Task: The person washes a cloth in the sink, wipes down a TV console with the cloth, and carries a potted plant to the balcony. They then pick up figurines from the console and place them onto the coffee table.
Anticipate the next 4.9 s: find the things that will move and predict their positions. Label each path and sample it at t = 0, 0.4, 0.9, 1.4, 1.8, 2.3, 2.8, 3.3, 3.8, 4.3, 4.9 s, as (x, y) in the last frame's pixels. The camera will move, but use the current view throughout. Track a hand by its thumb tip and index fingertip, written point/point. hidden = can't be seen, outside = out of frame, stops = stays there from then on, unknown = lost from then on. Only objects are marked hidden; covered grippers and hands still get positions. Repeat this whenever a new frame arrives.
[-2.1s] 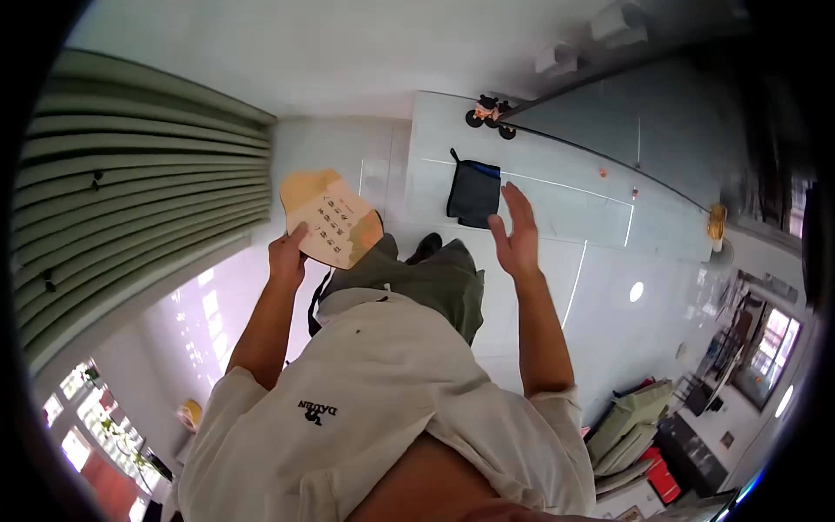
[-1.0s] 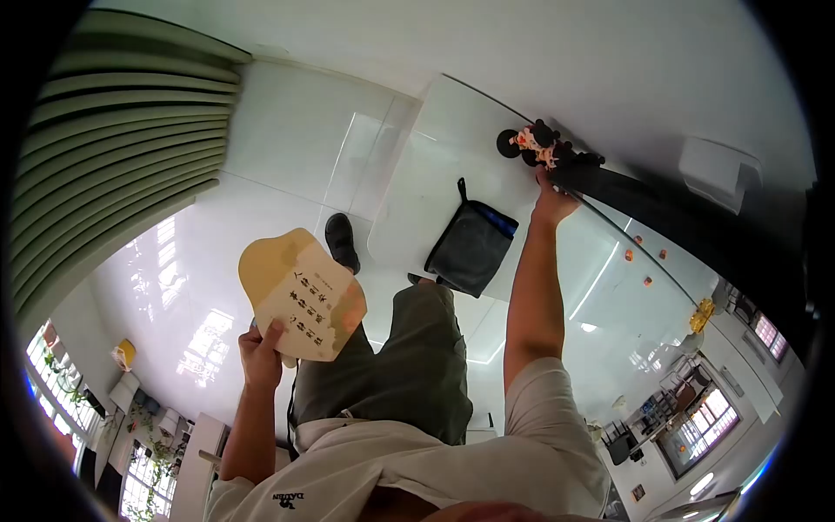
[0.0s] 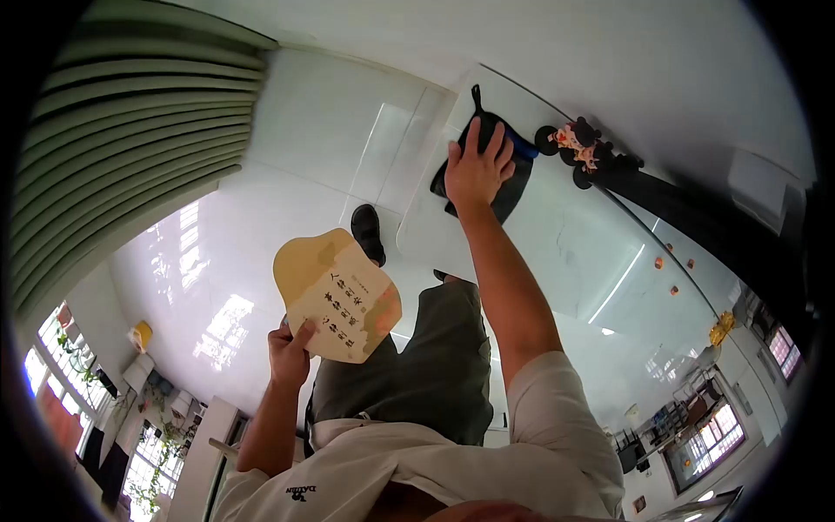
yellow calligraphy plaque: (337, 296) (332, 292) (333, 287) (326, 284) (359, 291) (362, 295) (361, 292) (358, 290) (356, 290) (355, 290) (346, 290)
dark gray cloth with blue trim: (485, 167) (482, 124) (476, 211) (447, 199) (540, 263) stops
black-haired cartoon figurine: (595, 163) (595, 163) (595, 163) (595, 163) (595, 163) (593, 161) (564, 181) (542, 200) (532, 191) (479, 211) (445, 216)
black-haired cartoon figurine: (561, 138) (561, 138) (561, 138) (561, 138) (561, 138) (561, 138) (561, 138) (561, 138) (561, 138) (468, 185) (446, 194)
left hand: (308, 324)/(314, 325) (305, 321)/(309, 320) (304, 316)/(309, 319) (296, 314)/(299, 315) (323, 317)/(327, 317) (328, 322)/(332, 320) (328, 321)/(331, 320) (326, 319)/(330, 317) (324, 318)/(328, 316) (322, 317)/(326, 318) (317, 317)/(321, 316)
right hand: (455, 146)/(478, 121) (453, 98)/(476, 76) (445, 207)/(458, 175) (407, 186)/(426, 157) (517, 244)/(547, 229) (566, 164)/(601, 151) (545, 174)/(594, 170) (515, 194)/(579, 182) (513, 190)/(556, 160) (483, 197)/(482, 176) (453, 208)/(458, 186)

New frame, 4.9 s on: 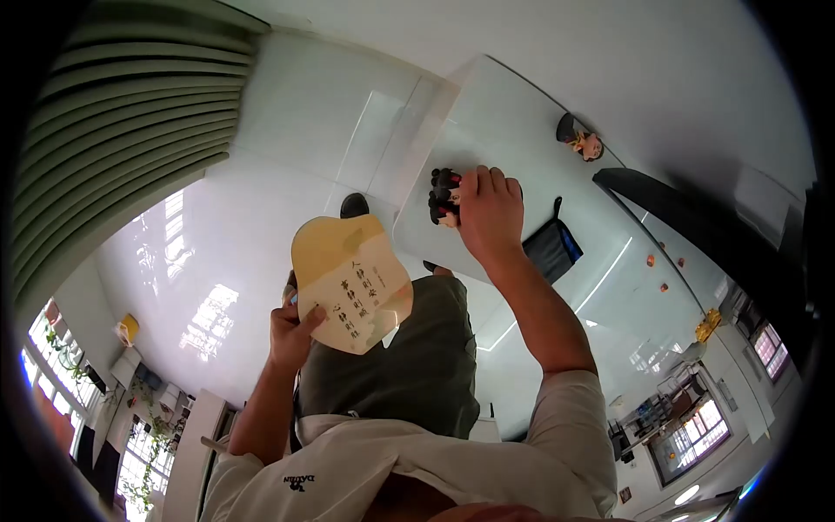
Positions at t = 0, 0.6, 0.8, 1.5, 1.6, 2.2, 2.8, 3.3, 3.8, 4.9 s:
yellow calligraphy plaque: (351, 283) (346, 282) (348, 280) (356, 278) (357, 277) (352, 275) (361, 283) (372, 313) (447, 368) outside
black-haired cartoon figurine: (457, 209) (453, 215) (479, 202) (536, 150) (537, 146) (535, 164) (544, 195) (550, 282) (614, 409) outside
black-haired cartoon figurine: (454, 187) (461, 194) (496, 185) (556, 144) (555, 140) (553, 157) (524, 187) (530, 273) (610, 393) outside
left hand: (322, 311)/(325, 310) (316, 307)/(320, 308) (317, 310)/(320, 309) (324, 306)/(328, 308) (325, 306)/(327, 309) (319, 305)/(325, 301) (328, 313)/(331, 314) (333, 343)/(337, 339) (384, 387)/(394, 365) outside
right hand: (462, 201)/(470, 179) (452, 218)/(466, 181) (475, 212)/(500, 175) (527, 154)/(575, 127) (524, 144)/(562, 119) (523, 161)/(552, 143) (532, 187)/(543, 173) (546, 279)/(541, 263) (620, 413)/(621, 397) outside

